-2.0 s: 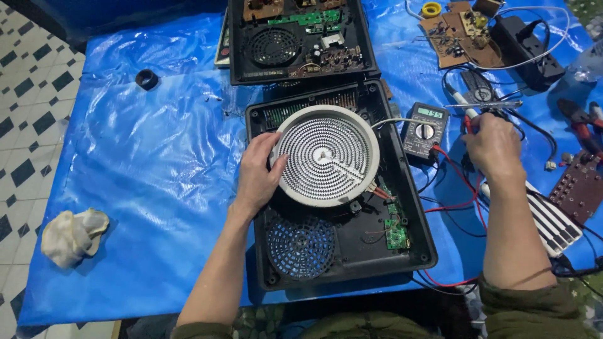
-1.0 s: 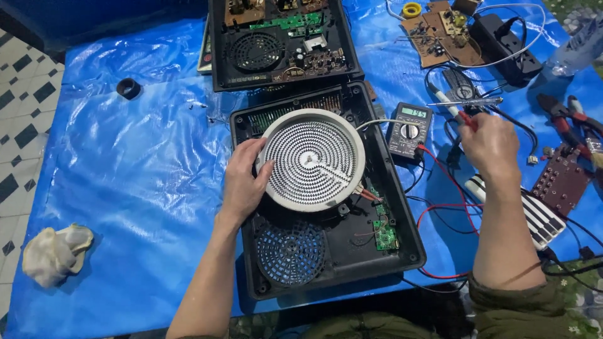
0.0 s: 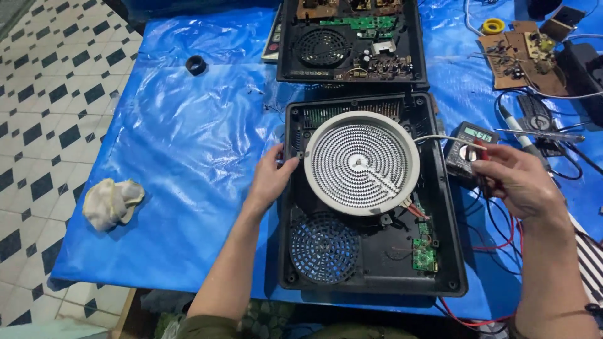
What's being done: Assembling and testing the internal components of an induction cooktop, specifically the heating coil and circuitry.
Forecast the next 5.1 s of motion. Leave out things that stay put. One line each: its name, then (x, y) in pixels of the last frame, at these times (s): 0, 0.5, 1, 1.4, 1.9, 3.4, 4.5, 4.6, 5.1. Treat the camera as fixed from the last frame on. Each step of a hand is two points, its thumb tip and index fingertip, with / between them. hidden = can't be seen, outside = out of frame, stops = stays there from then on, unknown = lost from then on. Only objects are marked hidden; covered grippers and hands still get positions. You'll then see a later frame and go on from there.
red and black multimeter probes: (486, 169) (466, 162) (491, 152) (430, 138) (421, 139) (430, 138) stops
left hand: (296, 158)/(295, 146) (301, 172)/(298, 157) (300, 171)/(300, 158) (305, 172)/(299, 156) (300, 156)/(305, 148) stops
right hand: (472, 165)/(473, 151) (450, 168)/(449, 177) (473, 156)/(468, 161) (412, 152)/(421, 148) (401, 153)/(414, 157) (405, 150)/(412, 155) stops

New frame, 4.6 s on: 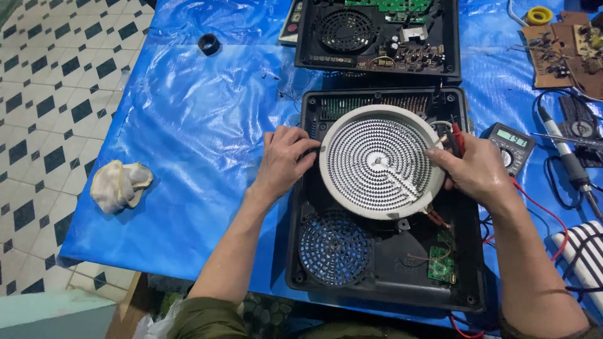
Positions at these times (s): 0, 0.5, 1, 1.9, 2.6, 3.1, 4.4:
small black rubber spacer: hidden hidden hidden (308, 150) (310, 148) (281, 122) (282, 140)
left hand: (314, 153)/(318, 145) (314, 153)/(317, 145) (315, 153)/(314, 146) (315, 154)/(315, 143) (317, 152)/(315, 143) (282, 125)/(276, 122) (424, 211)/(404, 220)
right hand: (429, 151)/(438, 159) (429, 151)/(437, 159) (427, 153)/(437, 160) (429, 152)/(438, 161) (428, 153)/(438, 159) (428, 152)/(437, 157) (435, 149)/(441, 145)

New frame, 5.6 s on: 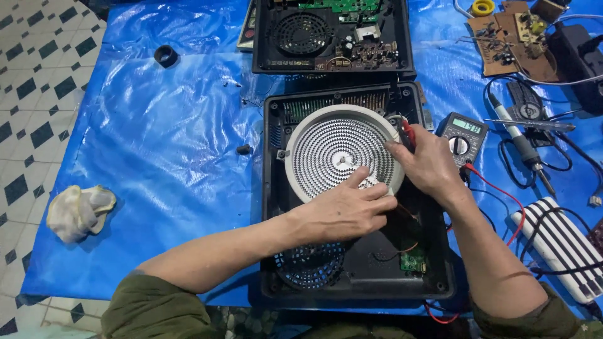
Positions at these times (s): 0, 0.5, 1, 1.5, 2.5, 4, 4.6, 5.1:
red and black multimeter probes: (407, 135) (442, 124) (449, 119) (447, 119) (445, 119) (433, 125) (406, 137) (408, 135)
left hand: (378, 213)/(369, 217) (379, 213)/(369, 217) (372, 216)/(372, 216) (373, 211)/(370, 217) (376, 214)/(373, 215) (380, 226)/(374, 213) (376, 230)/(372, 214) (381, 228)/(372, 215)
right hand: (392, 142)/(399, 143) (415, 132)/(424, 130) (426, 123)/(434, 114) (425, 125)/(435, 113) (425, 125)/(434, 113) (415, 131)/(425, 119) (393, 147)/(399, 128) (394, 144)/(401, 126)

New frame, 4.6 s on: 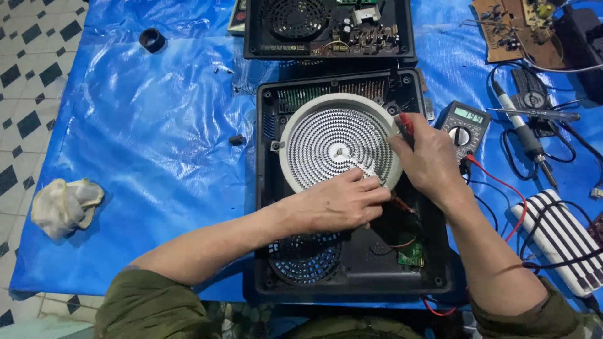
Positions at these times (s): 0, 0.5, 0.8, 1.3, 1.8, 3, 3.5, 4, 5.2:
left hand: (373, 224)/(369, 209) (378, 222)/(369, 210) (380, 220)/(371, 210) (385, 214)/(385, 194) (241, 167)/(237, 161) (380, 97)/(375, 96) (386, 100)/(384, 98) (387, 105)/(384, 97) (384, 98)/(382, 97)
right hand: (391, 138)/(398, 118) (392, 135)/(400, 116) (393, 134)/(403, 113) (392, 134)/(402, 113) (393, 134)/(405, 113) (397, 135)/(406, 112) (401, 139)/(406, 112) (399, 145)/(404, 117) (403, 134)/(408, 114)

